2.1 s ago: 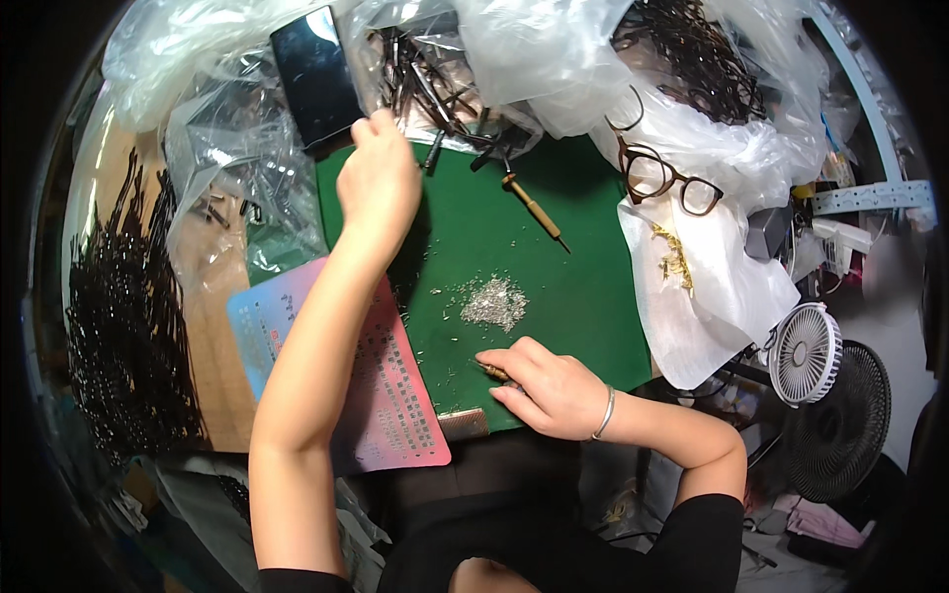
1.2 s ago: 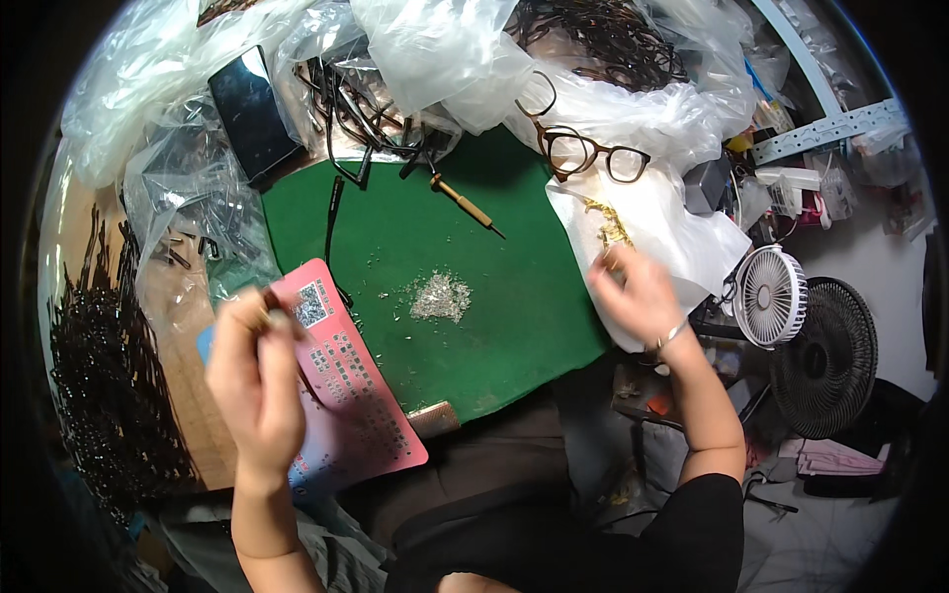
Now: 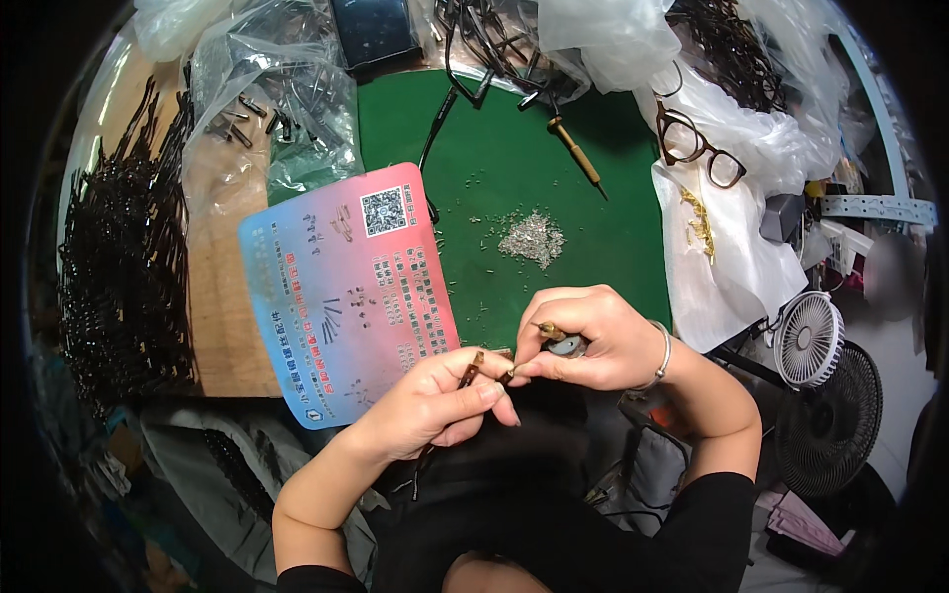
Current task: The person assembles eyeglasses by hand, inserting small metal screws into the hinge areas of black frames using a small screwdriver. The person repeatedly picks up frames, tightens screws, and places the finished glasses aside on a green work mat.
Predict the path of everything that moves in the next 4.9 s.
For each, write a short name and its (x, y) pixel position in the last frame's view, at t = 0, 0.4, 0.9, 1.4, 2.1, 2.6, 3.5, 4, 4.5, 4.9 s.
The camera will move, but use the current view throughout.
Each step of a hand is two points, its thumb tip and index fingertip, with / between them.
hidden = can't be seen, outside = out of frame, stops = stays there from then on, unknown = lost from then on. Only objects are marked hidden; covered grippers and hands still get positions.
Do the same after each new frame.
small brass screwdriver with blue cap: (560, 339) (544, 327) (573, 291) (569, 291) (558, 289) (553, 281) (576, 290) (571, 290) (565, 296) (481, 345)
pair of dark temple arms: (445, 423) (490, 382) (458, 339) (446, 345) (449, 339) (443, 333) (453, 335) (452, 335) (439, 342) (444, 340)
left hand: (496, 384)/(521, 375) (502, 390)/(525, 365) (457, 343)/(472, 311) (449, 354)/(462, 323) (455, 344)/(467, 314) (451, 339)/(459, 310) (455, 339)/(466, 310) (453, 338)/(465, 309) (445, 346)/(454, 317) (450, 339)/(454, 309)
right hand: (526, 369)/(529, 360) (521, 377)/(522, 345) (551, 314)/(541, 271) (551, 309)/(539, 262) (556, 304)/(534, 260) (554, 306)/(531, 263) (556, 309)/(540, 266) (556, 311)/(538, 266) (558, 312)/(531, 271) (496, 365)/(469, 333)

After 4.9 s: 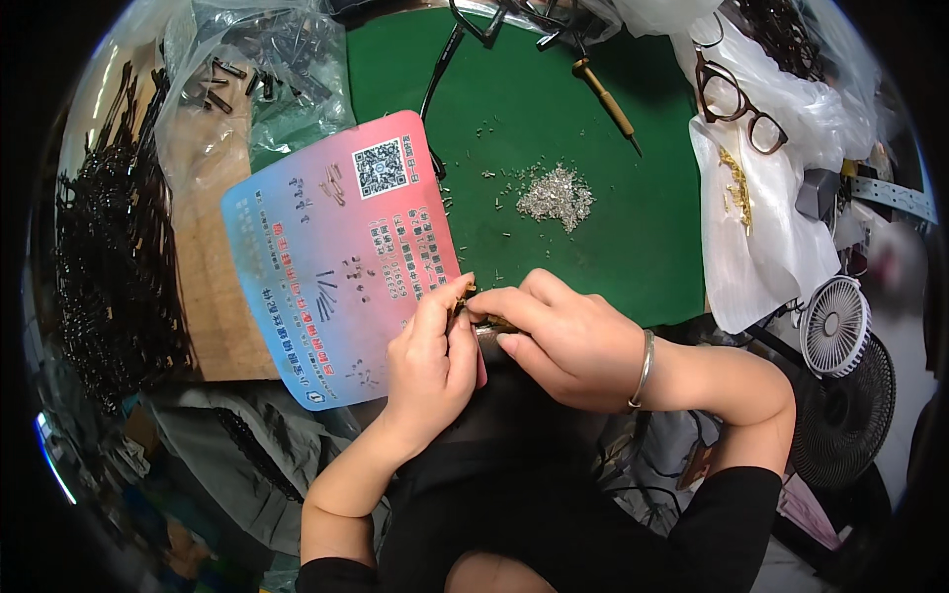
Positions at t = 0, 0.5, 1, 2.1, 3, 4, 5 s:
small brass screwdriver with blue cap: (497, 322) (493, 313) (540, 312) (628, 322) (554, 273) (558, 276) (503, 288)
dark eyeglass frame front: (709, 62) (709, 62) (709, 62) (528, 290) (466, 378) (447, 379) (443, 382)
pair of dark temple arms: (454, 314) (465, 307) (471, 306) (346, 364) (399, 353) (388, 349) (374, 322)
left hand: (461, 313)/(465, 278) (462, 312)/(468, 275) (468, 315)/(465, 260) (390, 289)/(402, 290) (439, 296)/(432, 283) (425, 306)/(438, 284) (412, 301)/(435, 278)
right hand: (513, 345)/(483, 307) (501, 320)/(476, 314) (517, 342)/(497, 298) (606, 329)/(606, 306) (522, 318)/(525, 245) (555, 294)/(516, 251) (501, 319)/(480, 293)

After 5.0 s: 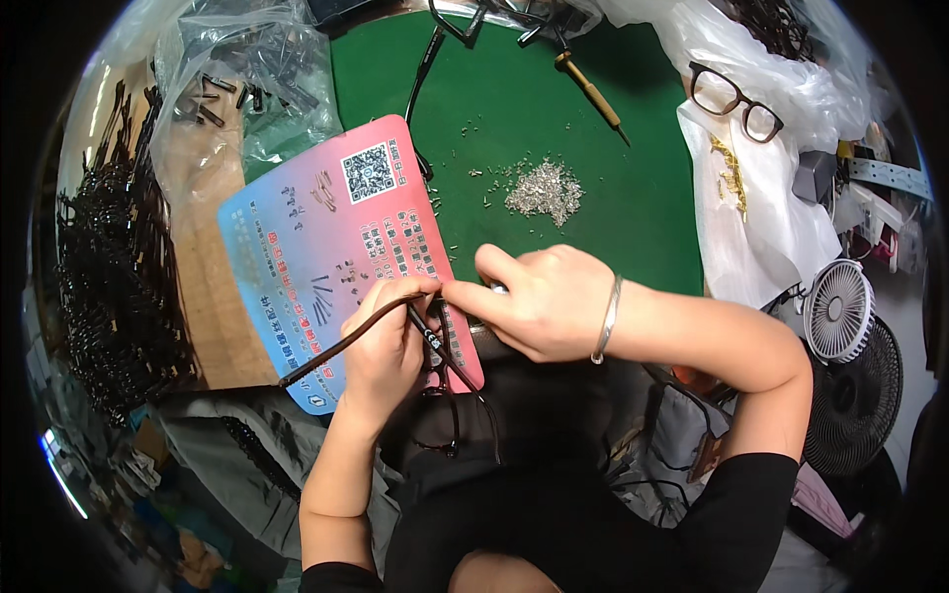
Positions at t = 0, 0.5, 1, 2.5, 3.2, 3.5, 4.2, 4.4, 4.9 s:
small brass screwdriver with blue cap: (497, 288) (492, 284) (543, 297) (553, 319) (506, 342) (480, 351) (504, 324) (498, 328) (512, 323)
dark eyeglass frame front: (440, 382) (439, 383) (418, 307) (419, 276) (421, 271) (419, 270) (256, 373) (251, 369) (269, 377)
pair of dark temple arms: (371, 326) (366, 292) (336, 259) (325, 197) (313, 190) (315, 189) (295, 258) (307, 263) (310, 268)
left hand: (408, 304)/(429, 280) (415, 300)/(427, 279) (362, 249)/(357, 203) (461, 365)/(451, 358) (449, 358)/(445, 360) (450, 356)/(446, 357) (341, 373)/(332, 372) (323, 353)/(308, 350) (296, 103)/(276, 95)
right hand: (497, 318)/(475, 294) (488, 316)/(457, 288) (523, 333)/(499, 281) (534, 348)/(499, 321) (514, 360)/(466, 348) (503, 356)/(480, 337) (516, 345)/(490, 305) (515, 352)/(492, 314) (514, 342)/(500, 308)

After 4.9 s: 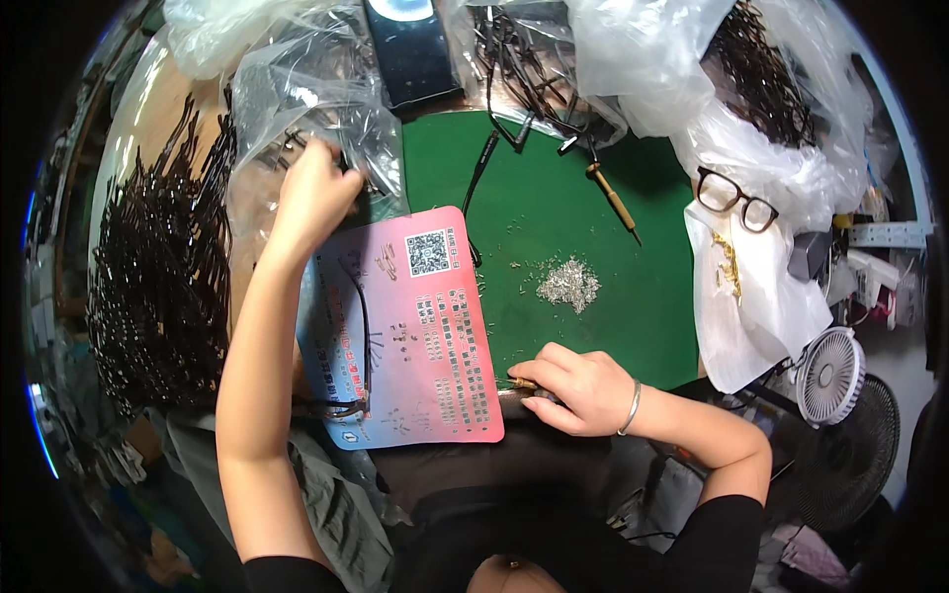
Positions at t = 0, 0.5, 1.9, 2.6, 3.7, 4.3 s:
small brass screwdriver with blue cap: (528, 387) (669, 330) (573, 400) (545, 378) (597, 359) (504, 392)
dark temple arm: hidden (286, 194) (517, 429) (507, 428) (477, 384) (485, 381)
left hand: (357, 171)/(338, 158) (278, 203)/(287, 176) (512, 439)/(533, 421) (508, 435)/(531, 411) (474, 389)/(484, 365) (485, 383)/(485, 358)
right hand: (529, 403)/(519, 374) (653, 339)/(657, 327) (552, 420)/(548, 411) (517, 424)/(527, 375) (586, 378)/(567, 338) (521, 412)/(495, 384)

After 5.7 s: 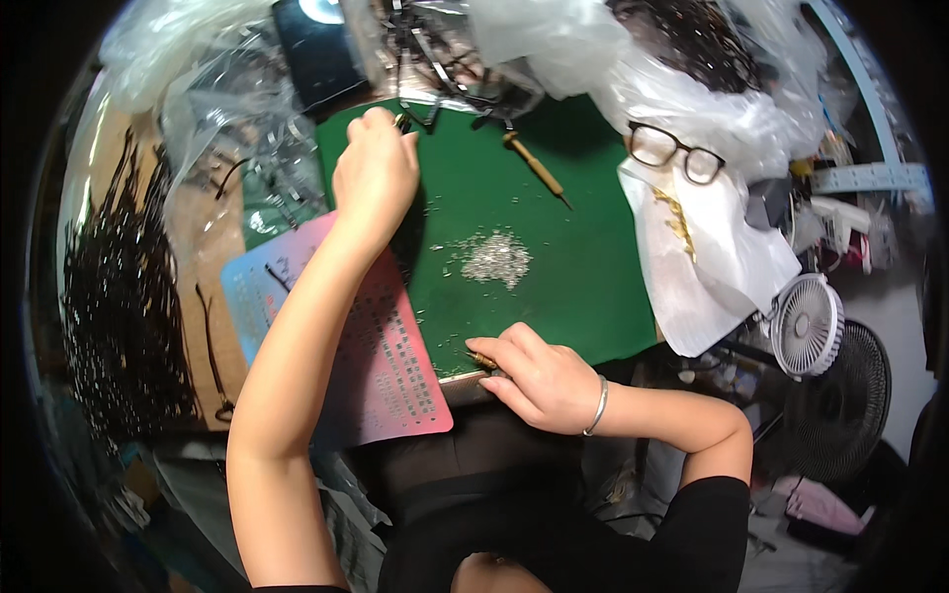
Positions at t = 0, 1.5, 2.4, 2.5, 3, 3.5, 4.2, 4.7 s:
small brass screwdriver with blue cap: (488, 363) (664, 201) (516, 390) (520, 395) (499, 380) (553, 325) (543, 333) (451, 374)
dark temple arm: (400, 125) (450, 399) (447, 423) (454, 423) (470, 436) (437, 371) (425, 364) (427, 361)
dark temple arm: hidden (457, 418) (468, 417) (476, 426) (475, 436) (438, 377) (420, 375) (425, 377)
left hand: (408, 136)/(383, 124) (463, 400)/(469, 384) (469, 424)/(485, 415) (475, 430)/(490, 426) (467, 439)/(495, 410) (438, 375)/(448, 346) (424, 374)/(429, 348) (427, 373)/(428, 342)
right hand: (489, 383)/(478, 345) (654, 228)/(658, 216) (489, 414)/(495, 403) (493, 430)/(499, 412) (485, 441)/(483, 383) (531, 344)/(514, 307) (533, 348)/(505, 316) (470, 391)/(440, 365)

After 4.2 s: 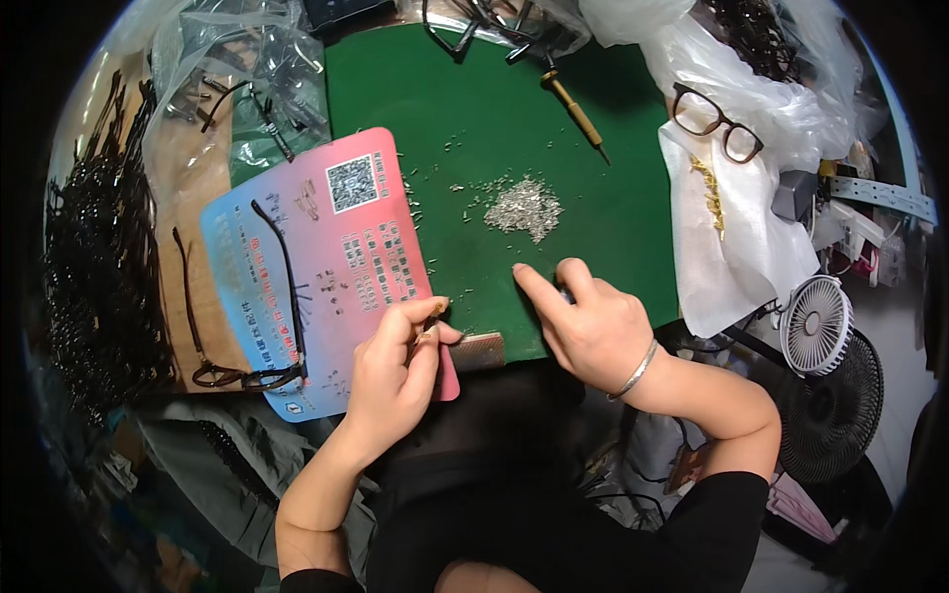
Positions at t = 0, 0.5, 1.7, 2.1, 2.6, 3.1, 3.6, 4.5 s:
small brass screwdriver with blue cap: (565, 295) (462, 336) hidden (493, 298) (734, 126) (583, 339) (485, 378) (546, 311)
dark eyeglass frame front: (719, 126) (719, 126) (719, 126) (719, 126) (714, 119) (502, 285) (436, 359) (428, 392)
dark temple arm: (427, 322) (430, 319) (411, 312) (394, 291) (377, 411) (312, 277) (320, 330) (373, 384)
dark temple arm: (424, 335) (430, 338) (415, 322) (386, 297) (446, 384) (359, 361) (417, 367) (424, 380)
left hand: (429, 334)/(435, 304) (431, 333)/(435, 297) (424, 315)/(432, 287) (402, 305)/(426, 288) (406, 366)/(418, 292) (367, 284)/(376, 284) (406, 300)/(406, 296) (402, 315)/(411, 301)
right hand: (551, 311)/(525, 273) (483, 357)/(449, 326) (495, 361)/(465, 318) (503, 326)/(484, 278) (705, 122)/(705, 125) (547, 370)/(549, 350) (473, 400)/(467, 374) (537, 327)/(505, 294)

